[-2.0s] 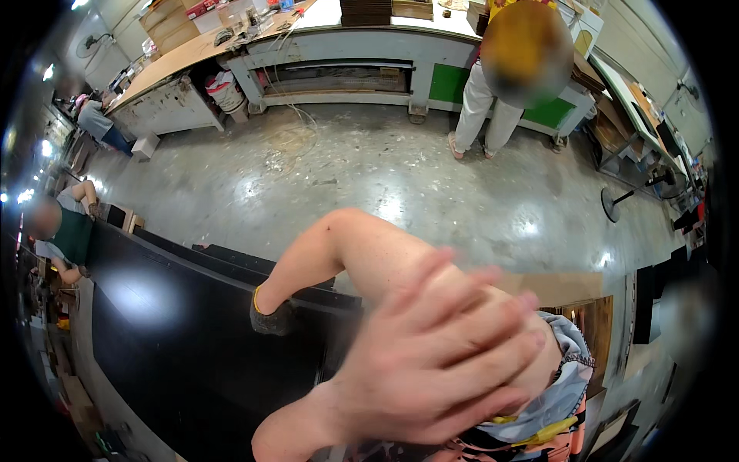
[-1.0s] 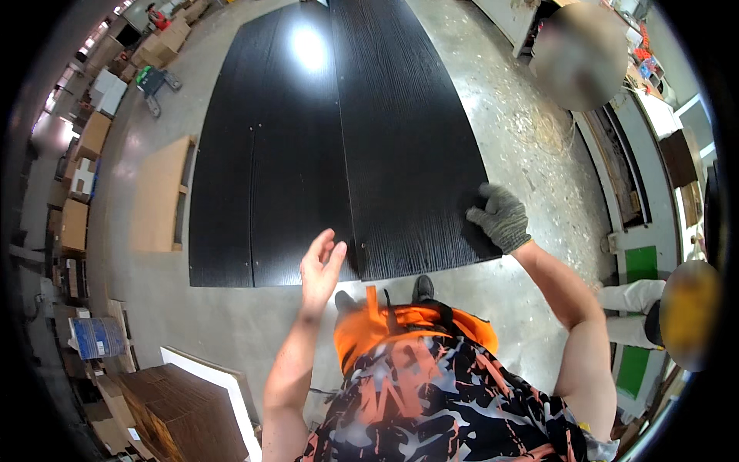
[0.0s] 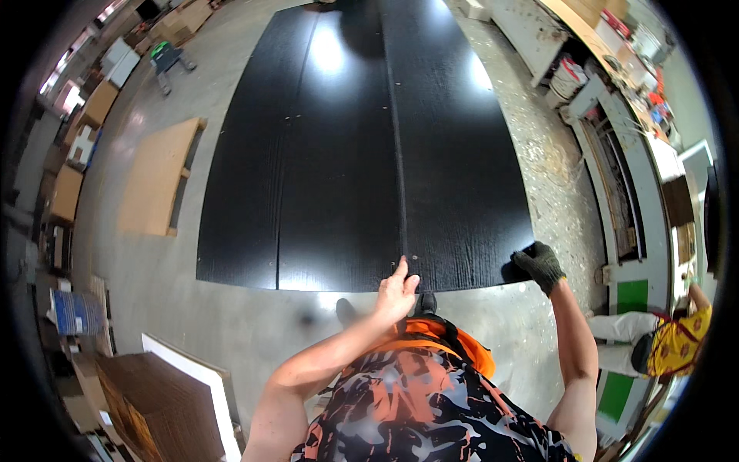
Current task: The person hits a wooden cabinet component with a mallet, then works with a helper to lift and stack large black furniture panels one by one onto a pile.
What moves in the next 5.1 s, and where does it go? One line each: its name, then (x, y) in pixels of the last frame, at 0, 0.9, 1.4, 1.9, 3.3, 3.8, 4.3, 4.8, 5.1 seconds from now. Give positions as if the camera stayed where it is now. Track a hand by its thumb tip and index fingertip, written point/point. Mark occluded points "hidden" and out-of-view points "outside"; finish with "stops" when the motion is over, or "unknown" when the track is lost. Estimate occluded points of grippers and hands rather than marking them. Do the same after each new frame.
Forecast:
long black wood-grain panel: (448, 127) (439, 82) stops
long black wood-grain panel: (252, 129) (266, 128) (268, 124) (266, 131) (247, 131) (239, 126) stops
shorter black wood-grain panel: (344, 115) (344, 115) (344, 115) (344, 115) (344, 115) (339, 127) (335, 116) (335, 106) (328, 107)
left hand: (415, 277)/(401, 256) (233, 263)/(218, 263) (231, 265)/(225, 264) (237, 264)/(235, 263) (211, 265)/(214, 260) (230, 256)/(218, 235) (316, 298)/(287, 262) (321, 270)/(294, 234) (313, 251)/(294, 219)
right hand: (515, 257)/(521, 257) (366, 296)/(375, 271) (356, 288)/(360, 256) (345, 285)/(353, 251) (393, 296)/(412, 297) (379, 281)/(372, 296) (372, 295)/(362, 306) (372, 263)/(362, 278) (375, 232)/(370, 246)

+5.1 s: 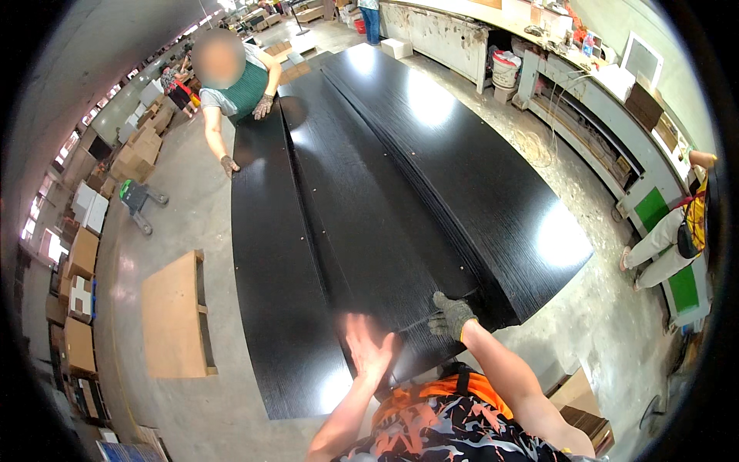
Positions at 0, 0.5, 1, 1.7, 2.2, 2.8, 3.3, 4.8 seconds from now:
shorter black wood-grain panel: (352, 199) (360, 192) (364, 180) (365, 187) stops
left hand: (390, 338)/(359, 318) (268, 383)/(242, 387) (280, 376)/(285, 384) (280, 377)/(286, 383) (282, 369)/(286, 375) (289, 362)/(290, 368) (287, 359)/(288, 369) (289, 363)/(293, 373)
right hand: (436, 294)/(433, 308) (441, 283)/(440, 302) (450, 272)/(449, 289) (419, 318)/(420, 325) (369, 371)/(385, 354) (369, 367)/(389, 344) (360, 365)/(389, 344) (372, 371)/(396, 355)

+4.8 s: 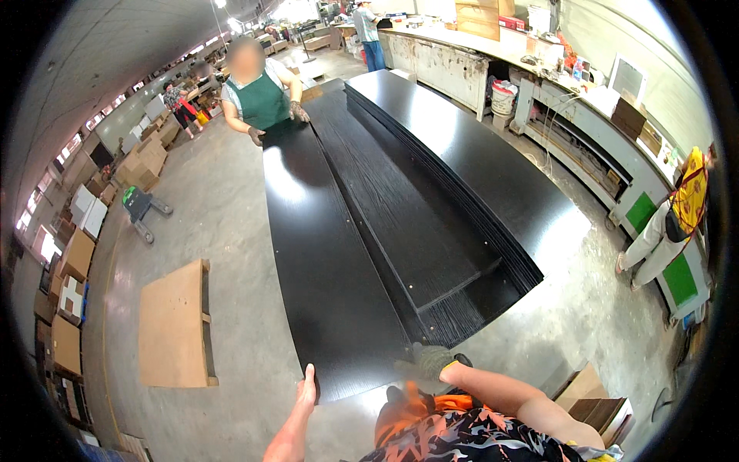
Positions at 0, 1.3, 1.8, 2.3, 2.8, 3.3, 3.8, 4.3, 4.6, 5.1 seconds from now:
long black wood-grain panel: (314, 237) (317, 241) (318, 242) (315, 224) (314, 221) (305, 213) (342, 192) (420, 165) (408, 180) (439, 168)
left hand: (309, 365)/(309, 379) (334, 367)/(326, 377) (337, 367)/(331, 373) (332, 360)/(322, 362) (321, 358)/(325, 362) (274, 355)/(275, 362) (304, 328)/(314, 331) (420, 288)/(419, 304) (424, 296)/(406, 318) (437, 286)/(428, 306)
right hand: (398, 367)/(419, 353) (412, 366)/(429, 346) (416, 358)/(435, 338) (404, 354)/(428, 325) (398, 335)/(424, 320) (361, 356)/(378, 340) (413, 317)/(425, 318) (515, 261)/(530, 268) (526, 231)/(529, 230) (539, 216)/(543, 220)

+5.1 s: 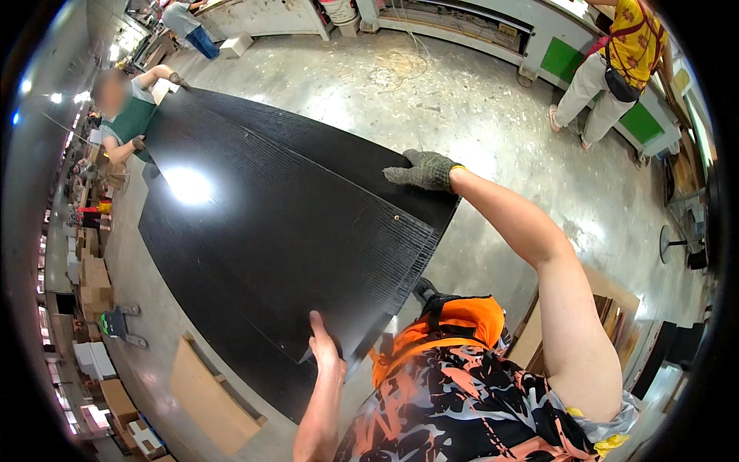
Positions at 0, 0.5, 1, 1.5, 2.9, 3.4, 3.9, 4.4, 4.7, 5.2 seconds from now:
long black wood-grain panel: (242, 202) (251, 177) (278, 165) (275, 166) (277, 170) (277, 171) (275, 166) (273, 157) (280, 152) (274, 162)
left hand: (311, 314)/(326, 317) (326, 301)/(322, 301) (353, 279)/(340, 292) (359, 274)/(344, 283) (351, 273)/(337, 274) (350, 275)/(333, 277) (353, 272)/(335, 277) (348, 249)/(333, 254) (344, 249)/(331, 251) (342, 264)/(331, 266)
right hand: (388, 178)/(408, 161) (385, 173)/(403, 173) (395, 175)/(392, 178) (407, 177)/(402, 178) (391, 165)/(401, 159) (392, 167)/(401, 161) (393, 166)/(405, 159) (371, 145)/(366, 168) (397, 140)/(410, 108) (409, 183)/(416, 181)

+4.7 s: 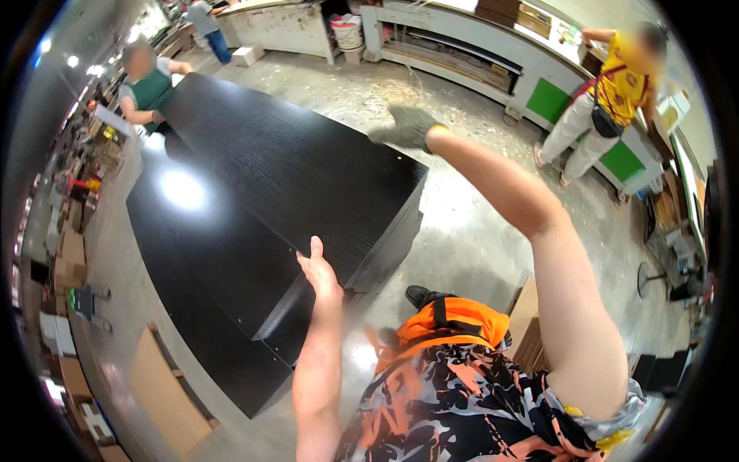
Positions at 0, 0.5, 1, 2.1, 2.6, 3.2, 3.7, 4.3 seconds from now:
long black wood-grain panel: (271, 148) (267, 151) (257, 146) (271, 154) (261, 147) (256, 150) (241, 149) (241, 149)
left hand: (315, 238)/(303, 244) (310, 251)/(301, 257) (328, 244)/(314, 246) (343, 253)/(341, 266) (339, 255)/(344, 267) (343, 264)/(345, 274) (349, 403)/(349, 401) (311, 402)/(312, 400)
right hand: (373, 141)/(389, 120) (380, 182)/(388, 186) (393, 181)/(394, 182) (399, 179)/(407, 184) (397, 183)/(402, 187) (406, 171)/(399, 139) (362, 310)/(340, 291) (470, 201)/(470, 170)

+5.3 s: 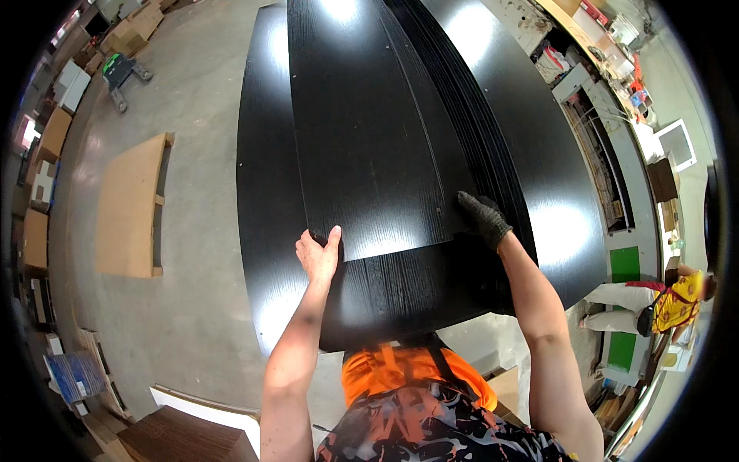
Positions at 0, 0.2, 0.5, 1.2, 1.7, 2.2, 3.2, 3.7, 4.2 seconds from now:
shorter black wood-grain panel: (352, 87) (352, 88) (368, 85) (363, 66) (423, 71) (485, 83) (499, 98) (507, 94) (527, 125)
left hand: (337, 230)/(307, 233) (340, 229)/(308, 234) (365, 222)/(332, 231) (322, 208)/(329, 220) (355, 210)/(343, 219) (422, 215)/(404, 232) (447, 237)/(430, 240) (448, 213)/(442, 207) (470, 242)/(465, 233)
right hand: (457, 198)/(460, 202) (457, 197)/(460, 198) (450, 208)/(461, 202) (435, 209)/(441, 212) (507, 217)/(498, 224) (540, 217)/(531, 220) (617, 199)/(617, 178) (564, 200)/(557, 195) (562, 215)/(552, 196)

